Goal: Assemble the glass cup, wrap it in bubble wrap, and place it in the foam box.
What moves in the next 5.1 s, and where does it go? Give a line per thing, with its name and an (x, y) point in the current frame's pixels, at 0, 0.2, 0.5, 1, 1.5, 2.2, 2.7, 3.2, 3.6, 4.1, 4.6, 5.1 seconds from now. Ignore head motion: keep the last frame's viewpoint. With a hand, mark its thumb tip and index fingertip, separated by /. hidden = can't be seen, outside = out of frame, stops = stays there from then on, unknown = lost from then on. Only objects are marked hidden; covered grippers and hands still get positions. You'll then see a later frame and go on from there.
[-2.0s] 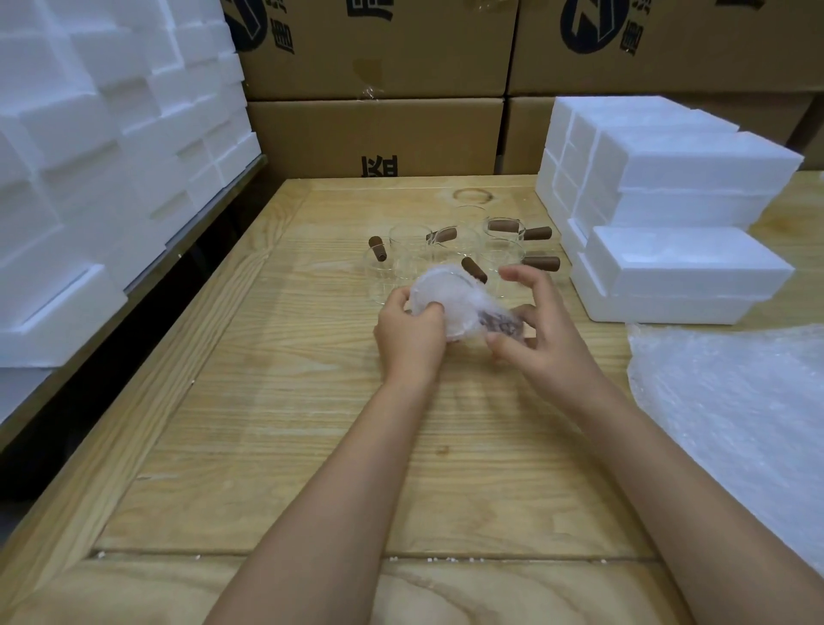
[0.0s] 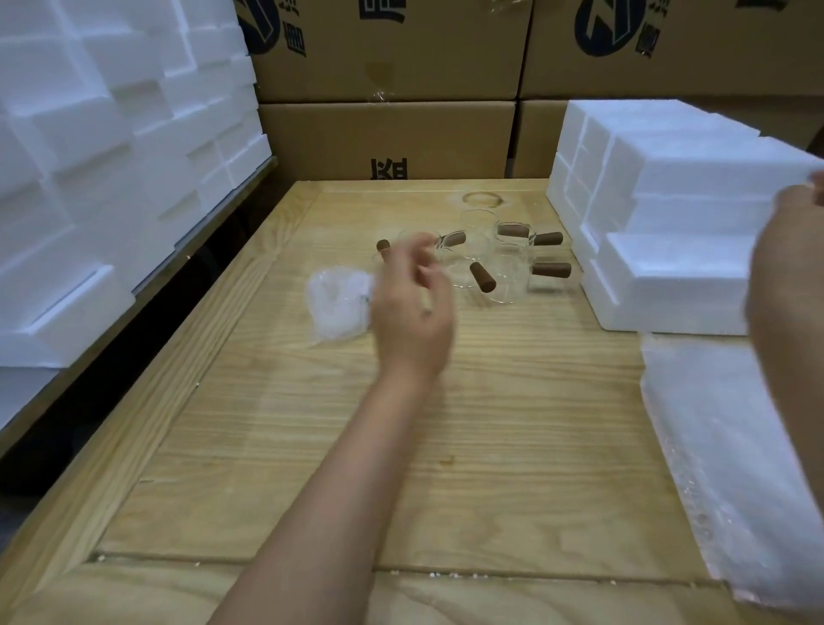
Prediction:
bubble-wrapped glass cup: (341, 303) (341, 303) (341, 303) (341, 303) (341, 303) (341, 303) (341, 303) (346, 298) (407, 279) (458, 288) (472, 287) (476, 301)
white foam box base: (680, 265) (680, 265) (698, 264) (628, 270) (484, 301) (500, 390) (503, 413) stops
white foam box lid: (672, 317) (672, 317) (685, 314) (629, 331) (487, 353) (513, 335) stops
left hand: (434, 266)/(432, 238) (593, 298)/(579, 285) (605, 276)/(603, 275) (516, 266)/(525, 318) (400, 279)/(391, 318) (404, 334)/(386, 357) (345, 285)/(326, 288) (367, 316)/(320, 282) (431, 312)/(371, 253) (463, 331)/(429, 234) (438, 299)/(433, 248) (451, 313)/(442, 267)
right hand: (804, 212)/(792, 191) (797, 572)/(778, 560) (785, 264)/(790, 271) (755, 225)/(727, 269) (578, 283)/(576, 306) (569, 321)/(608, 336) (567, 310)/(595, 344) (406, 280)/(405, 262) (466, 273)/(460, 262) (515, 298)/(519, 269) (537, 276)/(531, 307) (543, 290)/(534, 310)

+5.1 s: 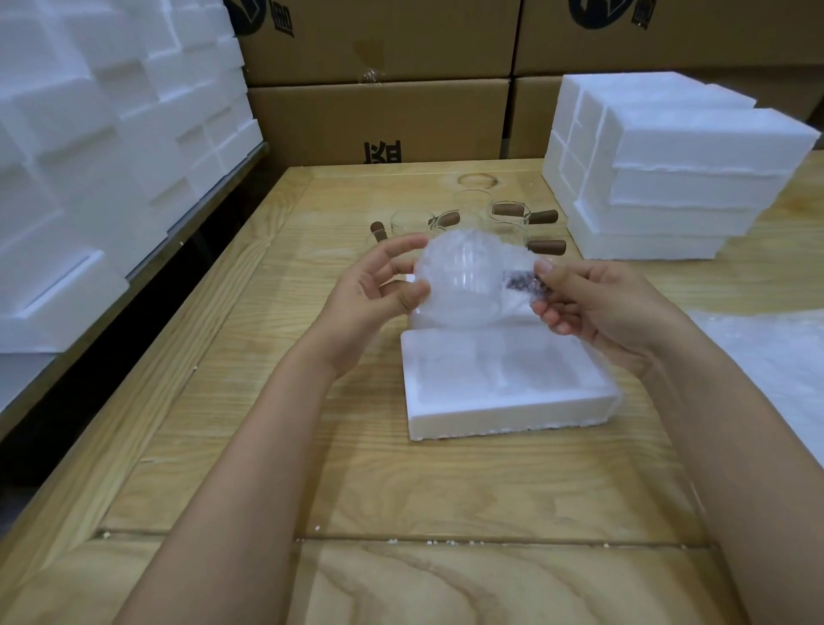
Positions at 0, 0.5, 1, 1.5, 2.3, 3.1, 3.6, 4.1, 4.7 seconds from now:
bubble-wrapped glass cup: (469, 277) (467, 334) (467, 348) (468, 350) (464, 342) (464, 342) (464, 342) hidden hidden
white foam box lid: (512, 312) (512, 312) (512, 312) (512, 312) (488, 283) (495, 250) (518, 309) (506, 327) (506, 337)
left hand: (444, 289)/(434, 244) (422, 375)/(424, 324) (425, 376)/(429, 341) (440, 354)/(432, 331) (394, 264)/(403, 290) (388, 269)/(374, 217) (415, 345)/(416, 284) (412, 374)/(425, 317) (414, 391)/(424, 334)
right hand: (535, 264)/(527, 285) (526, 336)/(529, 331) (514, 354)/(530, 351) (510, 362)/(515, 346) (555, 287)/(554, 290) (591, 274)/(585, 246) (614, 291)/(571, 248) (585, 319)/(548, 275) (590, 329)/(582, 289)

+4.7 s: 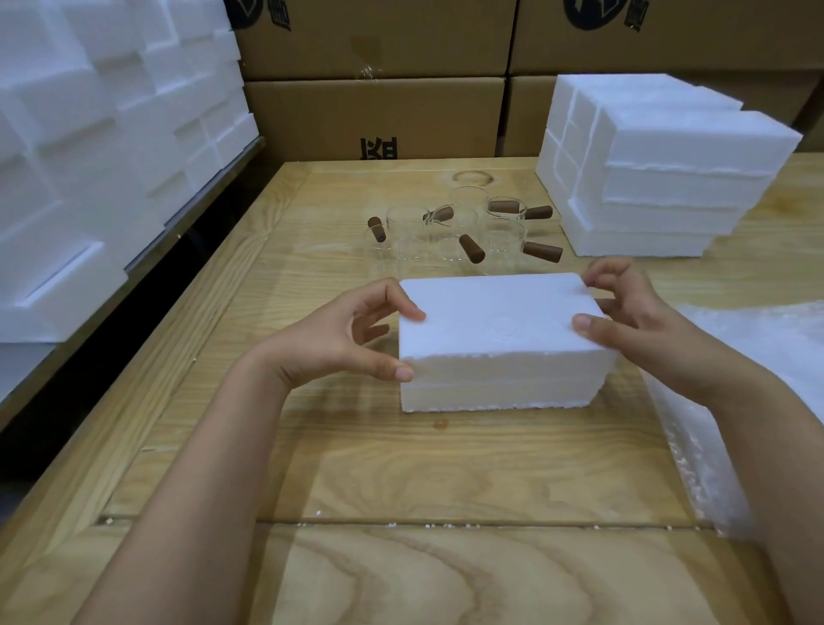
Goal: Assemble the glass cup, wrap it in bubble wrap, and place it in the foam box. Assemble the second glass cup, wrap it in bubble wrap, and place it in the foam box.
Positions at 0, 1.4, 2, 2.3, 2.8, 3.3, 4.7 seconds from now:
white foam box base: (501, 390) (429, 321) (307, 181) (325, 207) (348, 216) (331, 204) (331, 204)
white foam box lid: (503, 326) (430, 260) (306, 139) (322, 172) (339, 180) (328, 170) (328, 170)
glass cup with wooden handle: (506, 251) (506, 251) (506, 251) (506, 251) (506, 251) (506, 251) (485, 294)
left hand: (414, 379)/(423, 324) (349, 278)/(350, 220) (235, 128)/(241, 124) (267, 163)/(266, 155) (328, 213)/(333, 168) (313, 185)/(306, 128) (499, 325)/(489, 259)
right hand: (584, 320)/(576, 281) (497, 330)/(516, 228) (348, 189)/(355, 121) (360, 208)/(364, 156) (377, 115)/(390, 117) (521, 243)/(518, 239) (543, 261)/(534, 277)

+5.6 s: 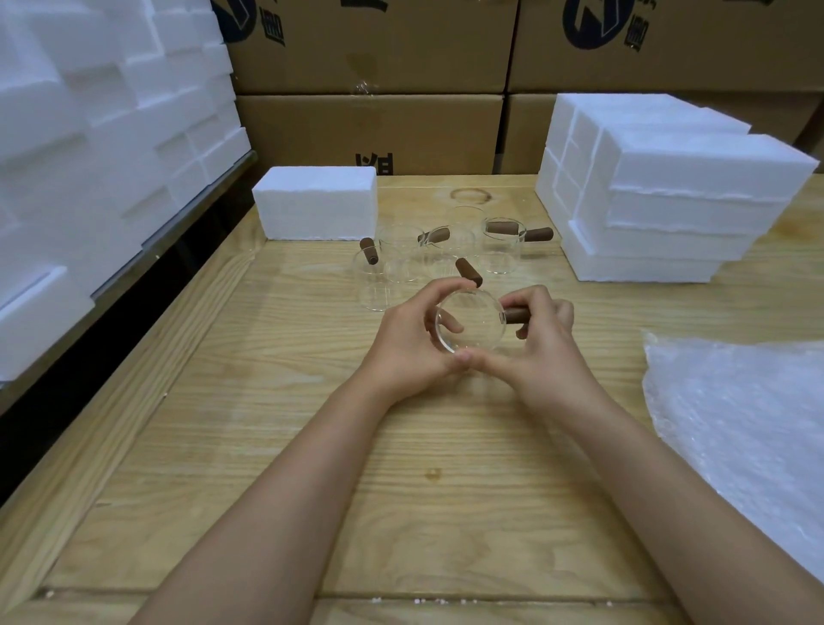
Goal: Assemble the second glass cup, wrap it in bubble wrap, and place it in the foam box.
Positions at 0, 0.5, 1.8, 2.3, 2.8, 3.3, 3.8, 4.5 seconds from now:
glass cup with wooden handle: (471, 321) (470, 325) (460, 295) (467, 314) (480, 328) (480, 317) (460, 308) (480, 320)
left hand: (473, 358)/(477, 283) (484, 358)/(479, 283) (482, 336)/(451, 254) (493, 351)/(470, 264) (486, 349)/(472, 280) (478, 355)/(472, 284) (488, 338)/(465, 267) (485, 350)/(471, 283)
right hand: (453, 359)/(494, 304) (488, 299)/(498, 316) (524, 288)/(524, 273) (537, 275)/(521, 299) (493, 287)/(520, 290) (440, 339)/(500, 293) (473, 308)/(485, 291) (452, 301)/(499, 299)

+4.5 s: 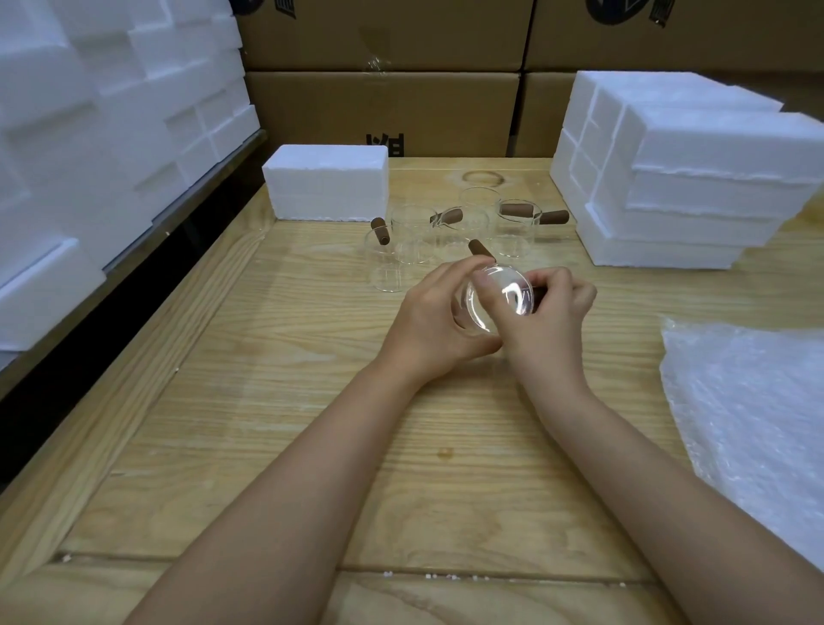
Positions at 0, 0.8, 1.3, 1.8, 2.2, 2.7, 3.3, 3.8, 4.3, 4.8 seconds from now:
glass cup with wooden handle: (494, 300) (483, 300) (485, 289) (472, 277) (472, 276) (477, 261) (486, 253) (480, 262) (500, 254) (503, 263)
left hand: (498, 332)/(485, 263) (507, 332)/(496, 251) (521, 333)/(485, 229) (445, 252)/(478, 268) (445, 253)/(476, 257) (453, 264)/(465, 254) (450, 247)/(469, 242) (477, 270)/(469, 244) (475, 269)/(486, 270) (479, 287)/(487, 270)
right hand: (466, 281)/(515, 280) (506, 260)/(520, 280) (560, 245)/(551, 266) (517, 263)/(543, 254) (449, 303)/(503, 281) (487, 284)/(488, 269) (499, 278)/(513, 271) (496, 267)/(524, 259) (535, 258)/(499, 257) (510, 250)/(527, 253)

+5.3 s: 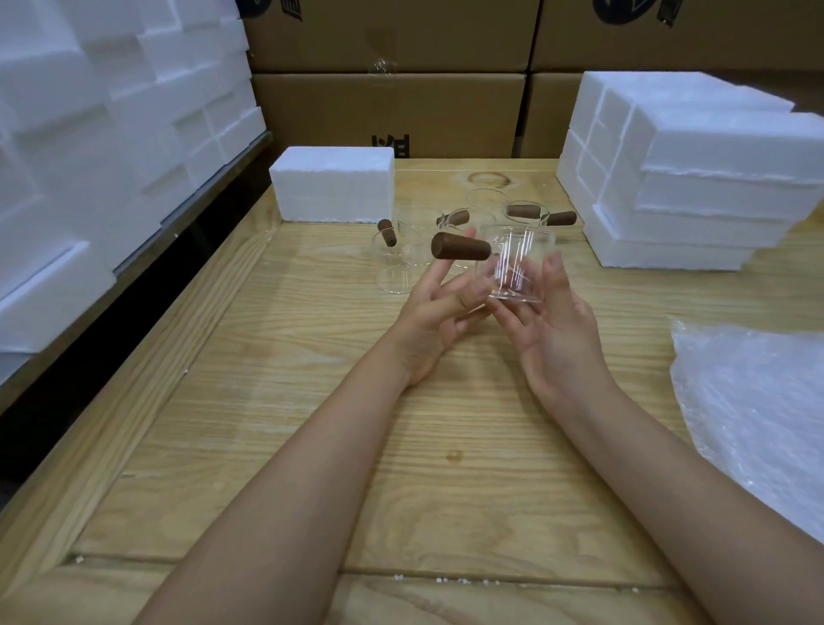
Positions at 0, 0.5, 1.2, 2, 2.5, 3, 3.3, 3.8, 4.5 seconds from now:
glass cup with wooden handle: (515, 263) (511, 262) (497, 270) (478, 289) (497, 291) (484, 299) (474, 295) (467, 285) (475, 287)
left hand: (503, 300)/(482, 243) (504, 297)/(490, 244) (481, 240)/(492, 261) (493, 279)/(491, 280) (508, 321)/(487, 270) (480, 263)/(505, 282) (475, 249)/(492, 281) (460, 252)/(480, 267) (499, 291)/(495, 263)
right hand: (551, 253)/(499, 257) (558, 249)/(529, 261) (528, 261)/(486, 268) (556, 253)/(538, 269) (590, 251)/(558, 279) (498, 278)/(519, 279) (485, 290)/(484, 271) (508, 260)/(490, 273) (516, 271)/(524, 274)

